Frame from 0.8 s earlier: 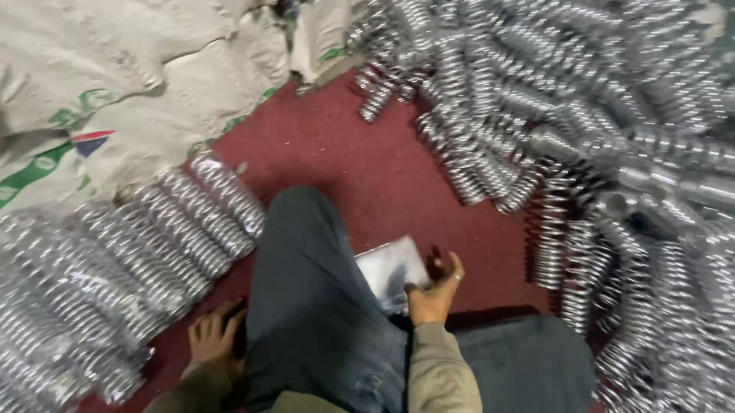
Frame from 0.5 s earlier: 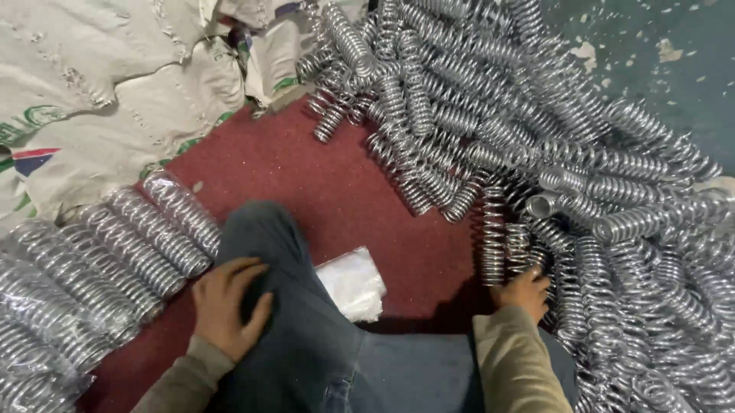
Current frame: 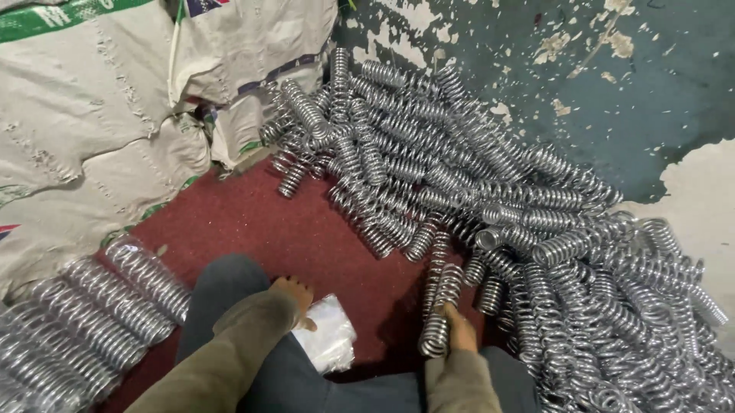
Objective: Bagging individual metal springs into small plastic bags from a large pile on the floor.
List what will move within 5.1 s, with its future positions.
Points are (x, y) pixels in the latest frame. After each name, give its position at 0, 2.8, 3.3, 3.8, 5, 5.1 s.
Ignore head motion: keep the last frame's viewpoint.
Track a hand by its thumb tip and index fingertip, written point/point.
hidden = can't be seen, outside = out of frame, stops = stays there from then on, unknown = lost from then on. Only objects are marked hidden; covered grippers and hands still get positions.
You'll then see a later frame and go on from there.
chrome coil spring: (441, 310) (376, 306) stops
clear plastic bag: hidden (321, 311) (274, 344) (371, 396) (363, 318) (355, 310)
left hand: (315, 328)/(307, 291) (306, 280)/(320, 288) (325, 375)/(327, 358) (373, 369)/(381, 365) (342, 308)/(342, 316) (329, 325)/(326, 329)

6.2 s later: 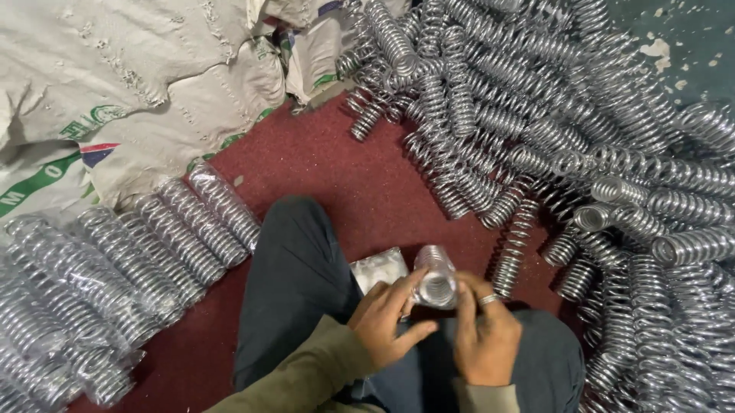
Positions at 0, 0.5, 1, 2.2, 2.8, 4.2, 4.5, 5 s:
chrome coil spring: (434, 279) (398, 309) (286, 278) (53, 298) (92, 283) hidden hidden hidden
clear plastic bag: (434, 276) (420, 309) (329, 267) (58, 300) (94, 285) hidden hidden hidden
spring wrapped in clear plastic: (225, 206) (225, 206) (225, 206) (225, 206) (225, 206) (231, 224) (218, 208) (209, 196)
left hand: (434, 325)/(429, 272) (462, 335)/(473, 325) (325, 280)/(332, 254) (122, 297)/(68, 264) (160, 344)/(152, 284) (265, 267)/(261, 251) (254, 236)/(250, 228) (245, 251)/(258, 237)
right hand: (464, 288)/(457, 277) (457, 325)/(488, 297) (358, 339)/(352, 298) (381, 367)/(384, 337) (381, 365)/(382, 337) (379, 356)/(382, 336) (379, 354)/(382, 337) (380, 350)/(379, 328)

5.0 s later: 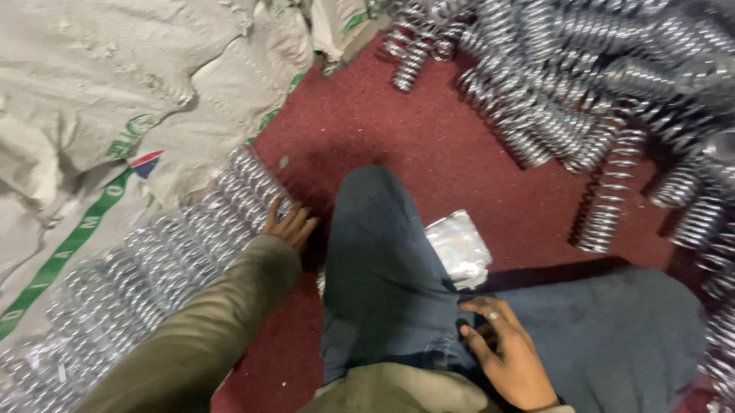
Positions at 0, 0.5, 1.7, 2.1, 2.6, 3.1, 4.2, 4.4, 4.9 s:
chrome coil spring: (611, 192) (600, 184) (568, 270) (568, 270) (568, 270) (568, 270) (528, 243) (532, 250) (550, 271)
clear plastic bag: hidden hidden (517, 303) (575, 407) (540, 381) (595, 314) (529, 247) (537, 255) (560, 274)
spring wrapped in clear plastic: (261, 184) (274, 195) stops
left hand: (306, 233)/(316, 217) (358, 214)/(352, 195) (508, 260)/(523, 252) (528, 331)/(561, 337) (537, 326)/(522, 347) (560, 254)/(557, 261) (501, 238)/(495, 238) (502, 240)/(500, 236) (526, 277)/(530, 237)
right hand: (465, 331)/(460, 308) (558, 225)/(605, 216) (561, 302)/(648, 258) (632, 349)/(610, 347) (576, 335)/(570, 349) (611, 262)/(607, 268) (526, 248)/(524, 250) (535, 254)/(546, 238) (572, 297)/(591, 274)

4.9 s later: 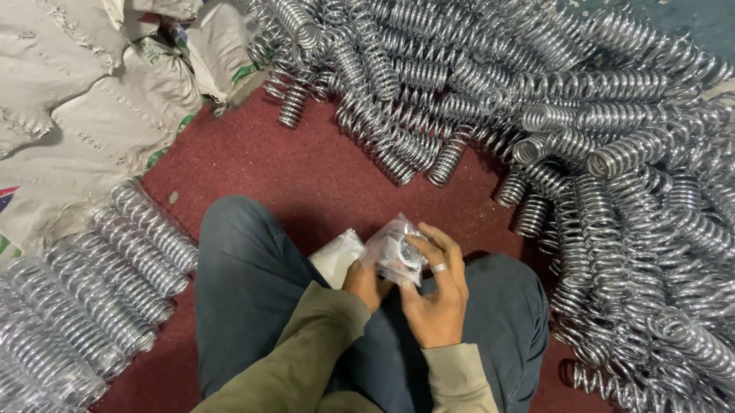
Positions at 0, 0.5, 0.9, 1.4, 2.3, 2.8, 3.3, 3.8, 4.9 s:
chrome coil spring: (397, 254) (409, 249) (387, 205) (380, 292) (375, 301) (253, 268) (110, 259) (110, 261) hidden
clear plastic bag: (396, 250) (416, 239) (387, 200) (377, 293) (373, 301) (247, 265) (110, 259) (110, 261) hidden
left hand: (396, 270)/(393, 233) (401, 273)/(394, 241) (389, 245)/(382, 227) (400, 306)/(392, 265) (412, 346)/(386, 275) (291, 276)/(264, 244) (151, 269)/(132, 240) (182, 298)/(162, 269) (286, 212)/(273, 210)
right hand: (397, 263)/(406, 240) (473, 252)/(456, 238) (377, 281)/(395, 232) (381, 277)/(380, 267) (411, 312)/(408, 282) (288, 352)/(291, 281) (328, 377)/(314, 329) (375, 232)/(376, 213) (394, 182)/(418, 179)

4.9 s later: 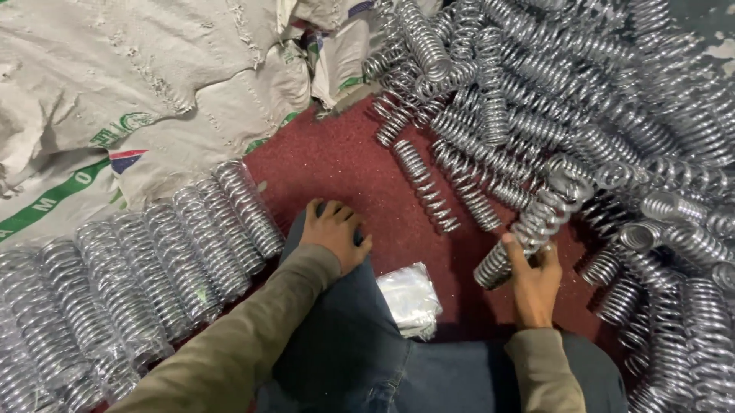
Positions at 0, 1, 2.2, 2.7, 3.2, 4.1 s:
chrome coil spring: (532, 229) (496, 319) (501, 309) (501, 309) (501, 309) (490, 310)
clear plastic bag: hidden (439, 291) (504, 373) (463, 332) (454, 294) (501, 289)
left hand: (374, 232)/(358, 226) (401, 266)/(440, 259) (497, 305)/(496, 315) (460, 290)/(452, 297) (435, 302)/(429, 295) (445, 286)/(435, 287)
right hand: (495, 235)/(517, 236) (473, 323)/(524, 295) (533, 326)/(538, 336) (485, 313)/(485, 306) (465, 306)/(472, 303) (552, 320)/(563, 336)

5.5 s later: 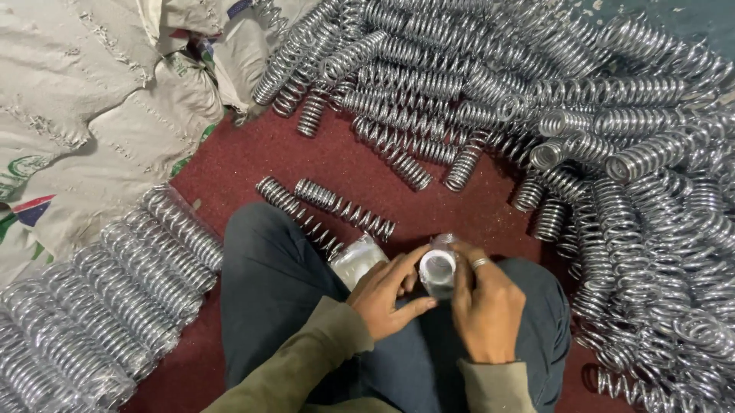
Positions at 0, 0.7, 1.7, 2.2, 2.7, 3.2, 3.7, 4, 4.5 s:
chrome coil spring: (439, 267) (409, 299) (105, 283) (141, 269) stops
clear plastic bag: (439, 265) (416, 300) (110, 283) (144, 269) (146, 267) (140, 264) stops
chrome coil spring: (345, 209) (345, 209) (345, 209) (345, 209) (345, 209) (342, 205) (391, 218) (401, 254) (415, 268)
left hand: (434, 302)/(430, 244) (448, 320)/(452, 292) (115, 330)/(153, 283) (210, 306)/(188, 266) (203, 298)/(193, 265) (276, 253)/(270, 212) (333, 226)/(337, 209) (354, 262)/(338, 250) (347, 251)/(341, 239)
right hand: (462, 263)/(454, 249) (434, 302)/(452, 270) (374, 361)/(375, 331) (370, 349)/(365, 320) (371, 337)/(369, 312) (386, 241)/(369, 214) (404, 232)/(412, 205) (395, 247)/(421, 231) (417, 247)/(414, 232)

